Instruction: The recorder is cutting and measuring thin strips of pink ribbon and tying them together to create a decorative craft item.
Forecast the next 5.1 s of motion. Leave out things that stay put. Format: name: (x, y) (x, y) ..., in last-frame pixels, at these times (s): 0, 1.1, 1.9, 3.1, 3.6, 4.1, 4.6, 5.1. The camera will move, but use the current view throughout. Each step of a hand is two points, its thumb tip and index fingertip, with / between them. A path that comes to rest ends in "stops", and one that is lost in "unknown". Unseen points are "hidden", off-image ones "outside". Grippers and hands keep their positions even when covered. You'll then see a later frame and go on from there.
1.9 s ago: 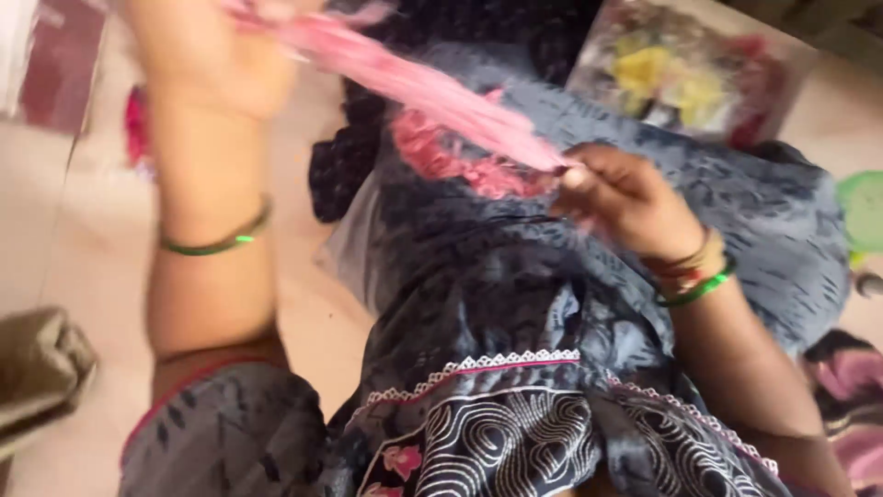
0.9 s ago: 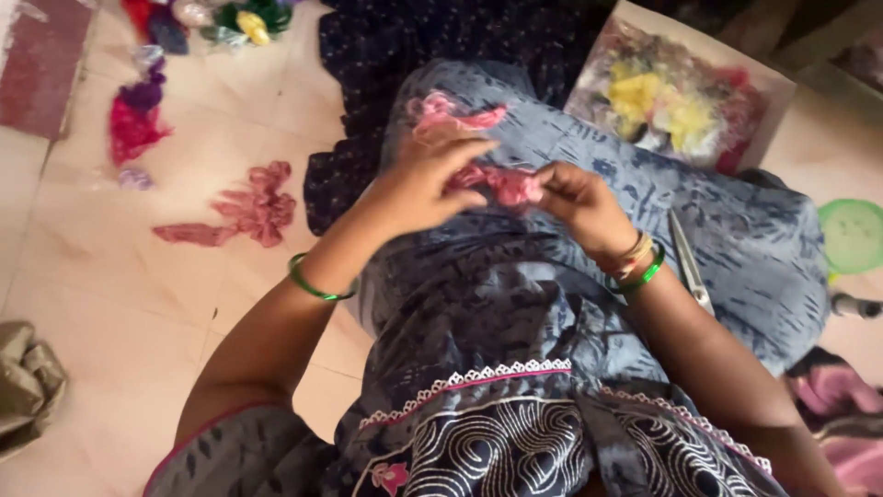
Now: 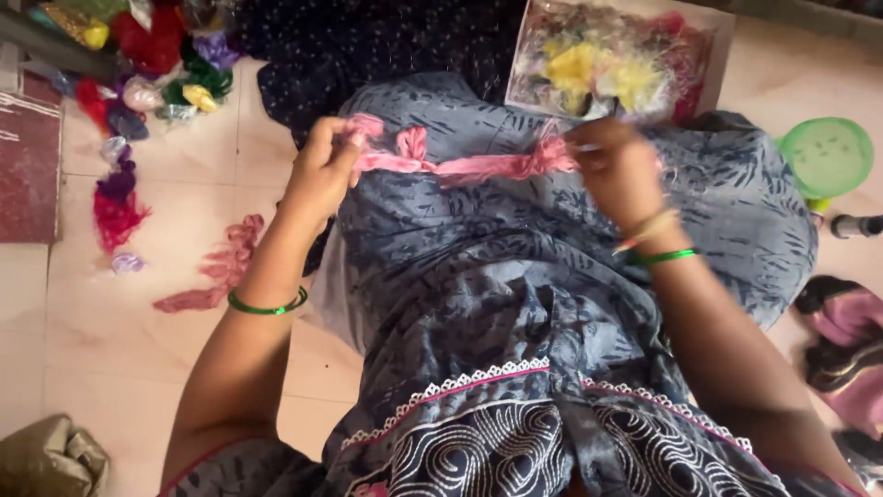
long pink thread skein: (455, 166) (480, 198) (494, 212) (522, 202) (522, 202) (522, 202) (486, 190) (534, 201)
left hand: (362, 142)/(361, 144) (497, 174)/(483, 178) (387, 120)/(368, 129) unknown
right hand: (573, 153)/(571, 140) (659, 257)/(653, 261) (757, 321)/(758, 310) (701, 451)/(745, 426) (733, 447)/(759, 439) (871, 432)/(878, 426) (639, 243)/(653, 222) (714, 244)/(713, 226)

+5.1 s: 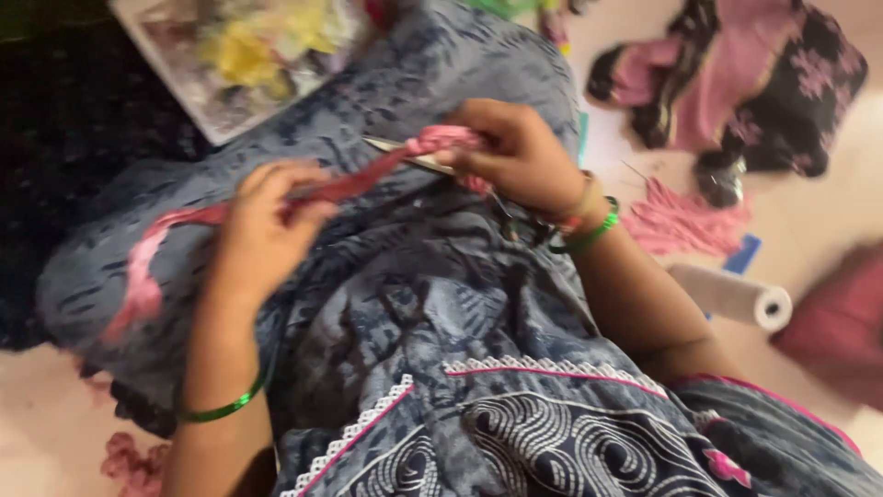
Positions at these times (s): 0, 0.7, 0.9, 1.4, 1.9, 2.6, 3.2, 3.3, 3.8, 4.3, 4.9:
long pink thread skein: (352, 184) (291, 209) (280, 209) (382, 128) (278, 8) (336, 164) (342, 11) (309, 19) outside outside outside
left hand: (326, 200)/(312, 175) (370, 186)/(381, 160) (371, 187)/(373, 170) (303, 176)/(304, 161) (78, 61)/(78, 30) (226, 242)/(167, 99) outside outside unknown
right hand: (442, 164)/(435, 144) (428, 169)/(420, 145) (474, 138)/(465, 131) (566, 45)/(581, 6) outside/(553, 3) outside/(418, 64) outside outside outside outside outside

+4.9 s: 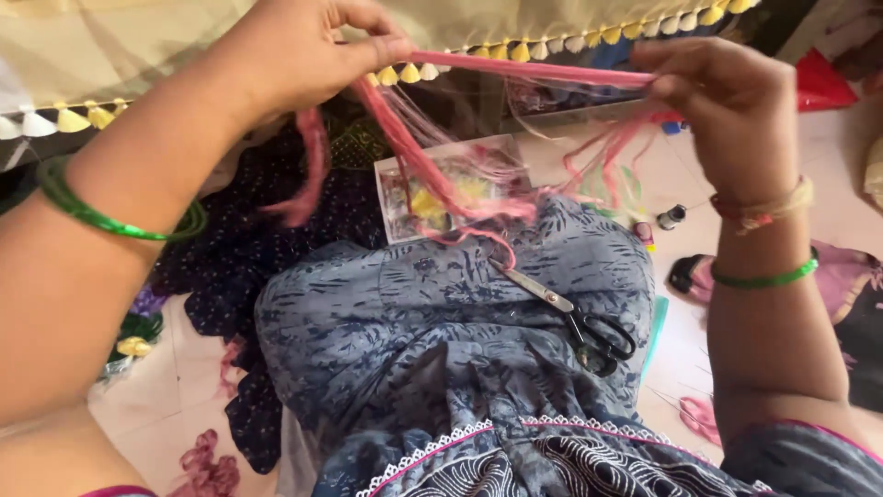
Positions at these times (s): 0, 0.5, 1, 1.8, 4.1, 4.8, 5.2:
long pink thread skein: (400, 138) (438, 147) (343, 211) (383, 264) (240, 286) (327, 349) (327, 349)
thin pink thread bunch: (538, 70) (484, 148) (499, 185) (537, 267) (557, 175) (457, 204) (507, 257)
left hand: (400, 54)/(408, 49) (496, 68)/(488, 67) (326, 171)/(330, 192) (373, 205)/(376, 224) (347, 303)/(298, 293) (325, 196)/(330, 213) (414, 279)/(420, 284)
right hand: (656, 86)/(653, 77) (521, 84)/(505, 66) (655, 192)/(645, 199) (754, 245)/(751, 245) (597, 190)/(606, 191) (636, 253)/(612, 240) (656, 214)/(625, 216)

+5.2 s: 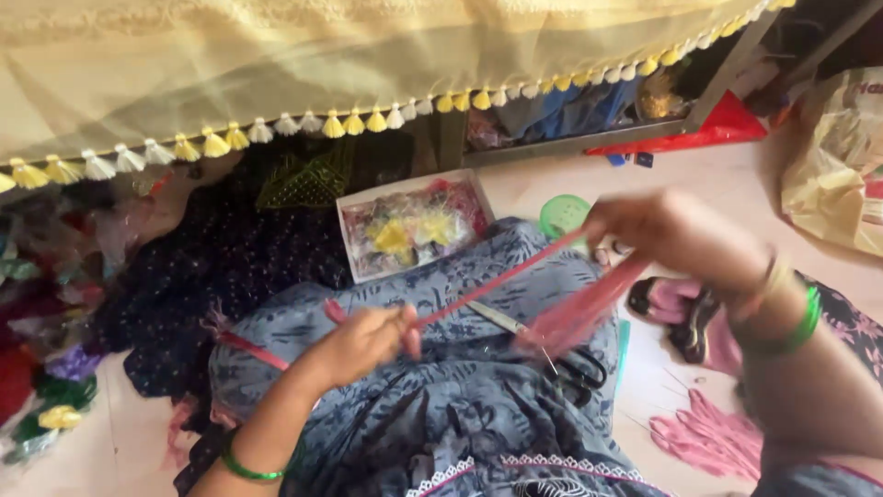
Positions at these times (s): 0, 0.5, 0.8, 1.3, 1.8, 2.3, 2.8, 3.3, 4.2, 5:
long pink thread skein: (262, 355) (262, 355) (262, 355) (262, 355) (262, 355) (262, 355) (262, 355) (285, 341) (478, 294) (501, 294)
thin pink thread bunch: (497, 283) (455, 277) (484, 278) (498, 279) (526, 246) (63, 426) outside outside hidden hidden
teal plastic comb: (622, 352) (622, 352) (622, 352) (622, 352) (622, 352) (622, 352) (622, 352) (622, 352) (622, 352) (632, 253)
left hand: (401, 309)/(406, 314) (449, 258)/(479, 260) (461, 272)/(474, 294) (459, 273)/(468, 286) (503, 295)/(498, 300) (1, 476)/(20, 466) outside/(146, 489) (370, 366)/(366, 366) (390, 327)/(390, 330) (450, 326)/(449, 346)
right hand: (620, 241)/(593, 243) (484, 270)/(457, 231) (493, 264)/(482, 233) (510, 276)/(483, 258) (552, 199)/(547, 210) (480, 286)/(464, 265) (439, 311)/(426, 292) (373, 393)/(331, 347) (642, 356)/(640, 349) (642, 292)/(643, 286)

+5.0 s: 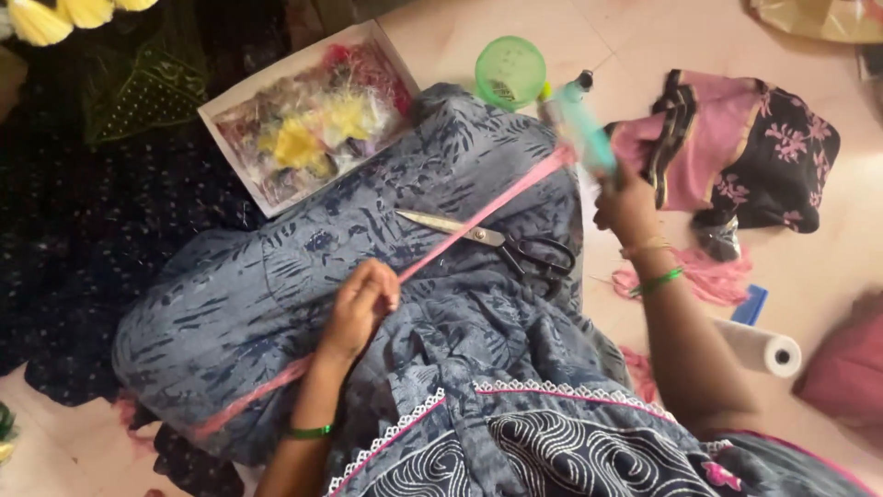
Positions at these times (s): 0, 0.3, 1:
long pink thread skein: (421, 262) (408, 257) (398, 254)
teal plastic comb: (585, 131) (578, 126) (619, 133)
left hand: (381, 274)/(385, 295) (322, 288)/(329, 311) (312, 286)/(319, 309)
right hand: (597, 177)/(598, 167) (607, 168)/(600, 164) (628, 178)/(636, 178)

